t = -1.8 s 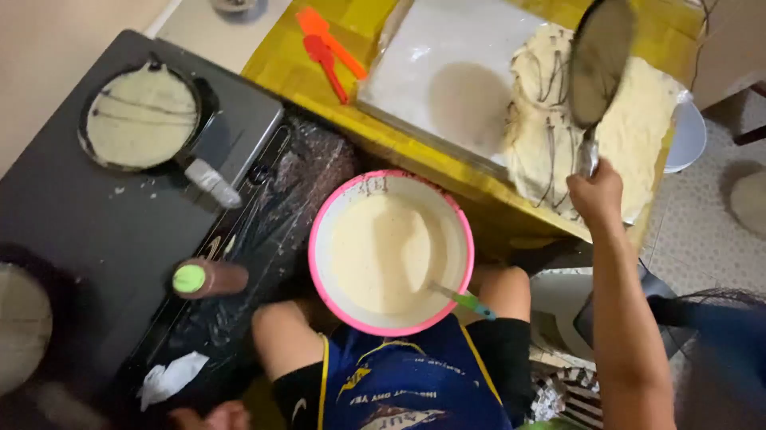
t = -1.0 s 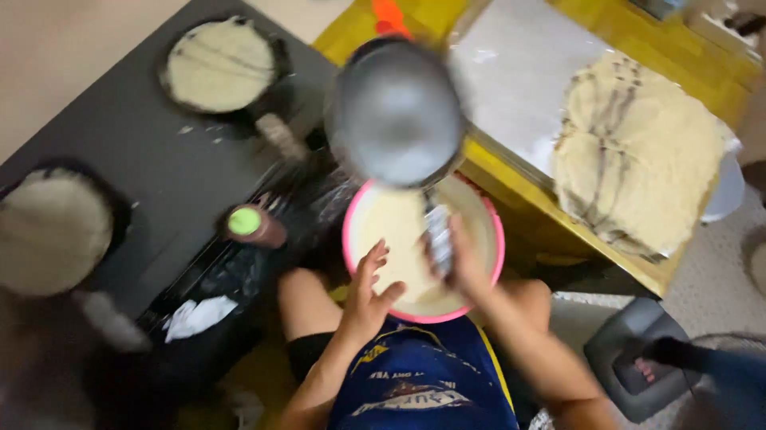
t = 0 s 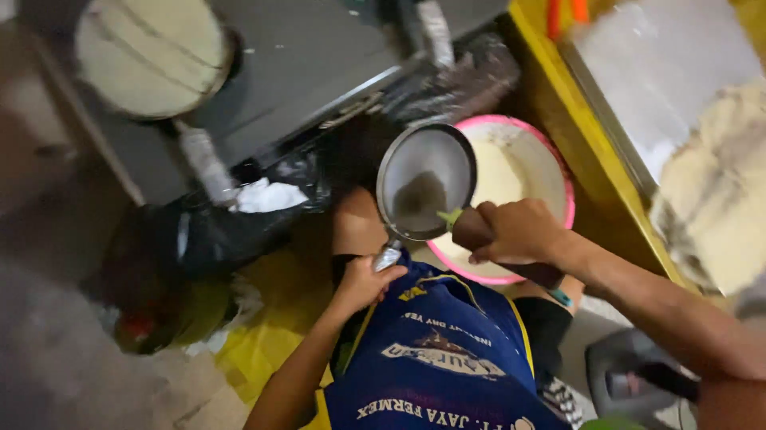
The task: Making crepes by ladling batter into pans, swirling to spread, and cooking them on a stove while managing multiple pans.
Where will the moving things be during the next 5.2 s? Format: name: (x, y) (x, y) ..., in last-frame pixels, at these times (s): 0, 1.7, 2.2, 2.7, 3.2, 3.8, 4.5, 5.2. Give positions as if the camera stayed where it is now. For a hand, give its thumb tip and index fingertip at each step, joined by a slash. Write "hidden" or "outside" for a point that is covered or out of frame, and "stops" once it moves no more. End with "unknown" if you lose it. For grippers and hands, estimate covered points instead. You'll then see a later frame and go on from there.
black crepe pan with foil-wrapped handle: (426, 182) hidden hidden (433, 115) (489, 184) (494, 185) (490, 157) (541, 181)
chocolate squeeze bottle with green cap: (491, 239) hidden hidden (398, 109) stops
metal ladle with green handle: (553, 291) (553, 291) (553, 291) (553, 291) (509, 267) (561, 250) (588, 186) (579, 212)
right hand: (470, 254)/(482, 207) (762, 114)/(762, 114) (764, 102)/(763, 104) outside (509, 287)/(517, 281) (593, 293)/(603, 278) (606, 254)/(620, 225) (607, 279)/(612, 250)

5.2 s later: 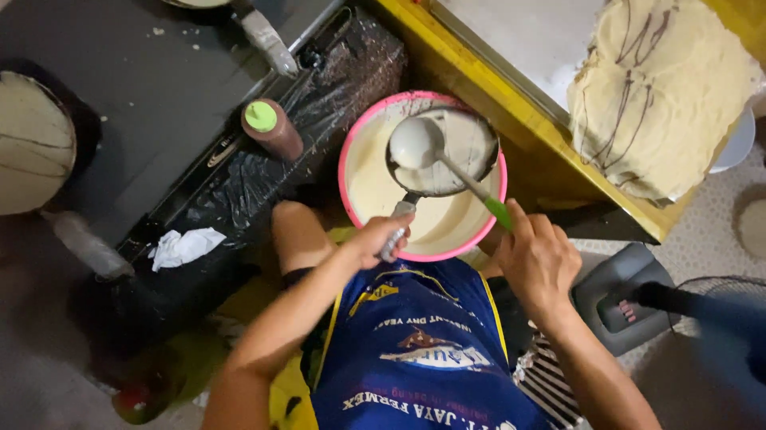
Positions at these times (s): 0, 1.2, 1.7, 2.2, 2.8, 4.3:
black crepe pan with foil-wrapped handle: (443, 152) (427, 169) (421, 170) (412, 171) (350, 46) outside
black crepe pan with foil-wrapped handle: (197, 4) (197, 4) (197, 4) (197, 4) outside outside
metal ladle with green handle: (463, 177) (522, 175) (462, 237) (460, 244) (477, 251) (477, 251)
left hand: (412, 215)/(406, 234) (394, 241)/(378, 246) (363, 228)/(342, 230) (358, 229)/(346, 232) (359, 144)/(355, 153) (433, 203)/(429, 198)
right hand: (518, 232)/(513, 203) (556, 239)/(563, 213) (483, 261)/(479, 250) (466, 228)/(473, 223) outside (627, 120)/(648, 104)

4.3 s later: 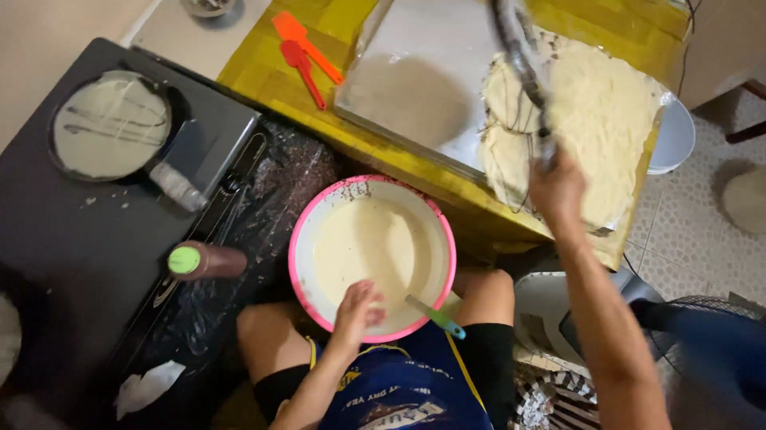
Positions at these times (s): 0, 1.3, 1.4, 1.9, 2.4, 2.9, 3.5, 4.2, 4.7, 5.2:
black crepe pan with foil-wrapped handle: (517, 50) (374, 281) (385, 280) (368, 273) outside (318, 271) (337, 253) (318, 243) (355, 227) (379, 269)
chocolate squeeze bottle with green cap: (207, 260) (410, 300) (426, 282) (442, 291) (191, 271) stops
metal ladle with green handle: (434, 315) (434, 315) (434, 315) (434, 315) (434, 315) (416, 305) (425, 292) (352, 274) (340, 308) (389, 283)
left hand: (372, 289)/(372, 281) (359, 357)/(354, 373) (368, 354)/(364, 370) (352, 352)/(349, 368) outside (308, 367)/(284, 385) (306, 321)/(283, 329) (295, 310)/(308, 330) (350, 313)/(356, 327) (351, 328)/(341, 339)
right hand: (532, 168)/(546, 150) (391, 323)/(409, 285) (413, 308)/(427, 275) (414, 305)/(445, 271) (191, 296)/(200, 245) (440, 312)/(449, 312) (479, 303)/(487, 287) (436, 283)/(424, 262) (438, 320)/(428, 294) (451, 302)/(457, 276)

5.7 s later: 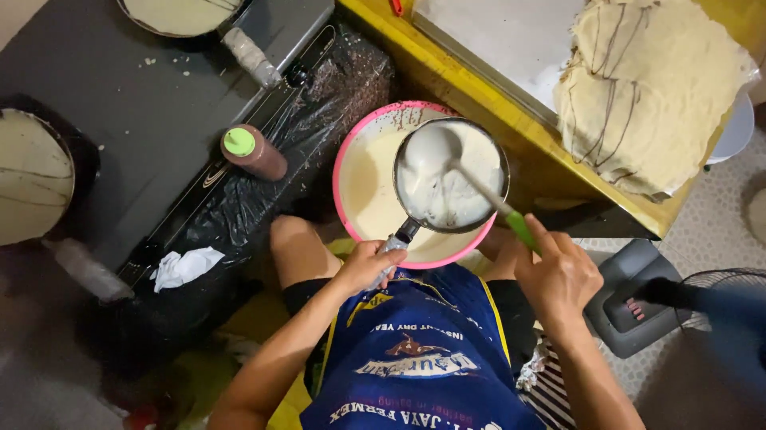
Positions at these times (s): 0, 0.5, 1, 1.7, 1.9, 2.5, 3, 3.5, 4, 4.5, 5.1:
black crepe pan with foil-wrapped handle: (451, 176) (390, 172) (397, 160) (409, 180) (406, 170) (300, 83) (20, 175) (21, 186) stops
black crepe pan with foil-wrapped handle: (26, 176) (26, 176) (26, 176) (26, 176) (26, 176) outside (306, 90) (663, 38) (635, 35) outside (220, 137)
metal ladle with green handle: (482, 190) (466, 209) (483, 212) (457, 246) (478, 255) stops
left hand: (404, 250)/(395, 261) (360, 243)/(345, 248) (361, 237)/(341, 234) (356, 241)/(351, 239) (375, 243)/(367, 252) (244, 212)/(252, 220) (86, 241)/(118, 242) (148, 284)/(142, 313) (258, 256)/(231, 262) (374, 280)/(355, 265) (287, 250)/(286, 258)
right hand: (526, 239)/(531, 220) (495, 253)/(505, 232) (506, 256)/(514, 236) (452, 260)/(458, 249) (391, 245)/(394, 239) outside/(2, 255) (380, 203)/(352, 184) (608, 166)/(630, 144) (646, 140)/(676, 92) (673, 42)/outside (316, 196)/(327, 225)

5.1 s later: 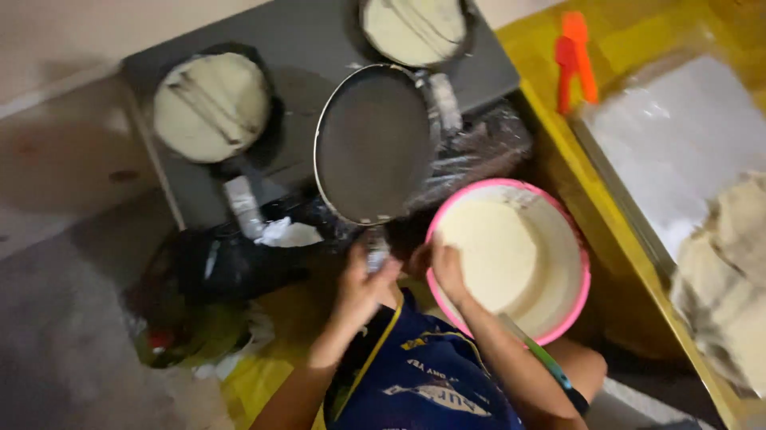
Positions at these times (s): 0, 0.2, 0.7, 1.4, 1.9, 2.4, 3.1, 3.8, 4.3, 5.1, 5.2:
black crepe pan with foil-wrapped handle: (376, 145) (295, 164) (454, 242) (496, 256) (225, 155) (475, 250) (501, 240) (497, 222) (554, 251) (568, 281) (572, 286)
chocolate squeeze bottle with green cap: (399, 169) (399, 168) (500, 295) (566, 327) (399, 169) stops
metal ladle with green handle: (545, 358) (545, 358) (545, 358) (545, 358) (545, 358) (520, 331) (583, 313) (606, 269) (598, 284) (633, 306) (650, 304)
left hand: (397, 267)/(388, 271) (326, 279)/(317, 297) (412, 316)/(397, 324) (448, 322)/(434, 327) (316, 288)/(315, 287) (423, 312)/(398, 316) (448, 277)/(426, 279) (450, 276)/(446, 297) (506, 285)/(489, 303) (493, 331)/(477, 333) (494, 334)/(478, 338)
right hand: (432, 230)/(423, 258) (373, 198)/(422, 150) (474, 303)/(495, 263) (540, 325)/(567, 300) (383, 188)/(418, 157) (528, 357)/(542, 356) (608, 364)/(616, 344) (619, 328)/(629, 301) (619, 352)/(625, 326) (649, 382)/(662, 359) (657, 378)/(674, 354)

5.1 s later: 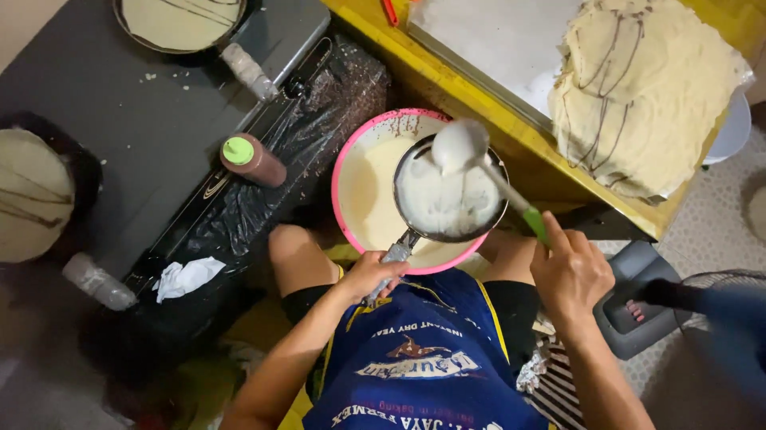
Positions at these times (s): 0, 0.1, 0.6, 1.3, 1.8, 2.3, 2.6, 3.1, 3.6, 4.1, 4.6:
black crepe pan with foil-wrapped handle: (181, 16) (181, 16) (181, 16) (181, 16) (181, 16) outside outside (592, 109) (630, 48) (571, 0) (202, 162)
black crepe pan with foil-wrapped handle: (451, 189) (455, 192) (457, 197) (402, 187) (370, 184) (279, 51) (189, 3) outside stops
metal ladle with green handle: (503, 186) (513, 177) (489, 176) (451, 251) (464, 260) stops
left hand: (411, 266)/(402, 274) (412, 269)/(404, 278) (406, 271)/(398, 277) (340, 249)/(329, 243) (351, 245)/(342, 253) (306, 144)/(319, 175) (244, 67)/(268, 82) (243, 105)/(294, 112) (386, 226)/(409, 242) (437, 253)/(420, 245) (312, 270)/(300, 261)
right hand: (548, 242)/(548, 219) (551, 236)/(553, 210) (532, 227)/(538, 205) (469, 267)/(466, 264) (369, 136)/(371, 120) (261, 19)/(249, 29) (478, 113)/(458, 116) (571, 208)/(574, 221) (636, 149)/(658, 118) (626, 99)/(631, 81) (303, 217)/(316, 245)

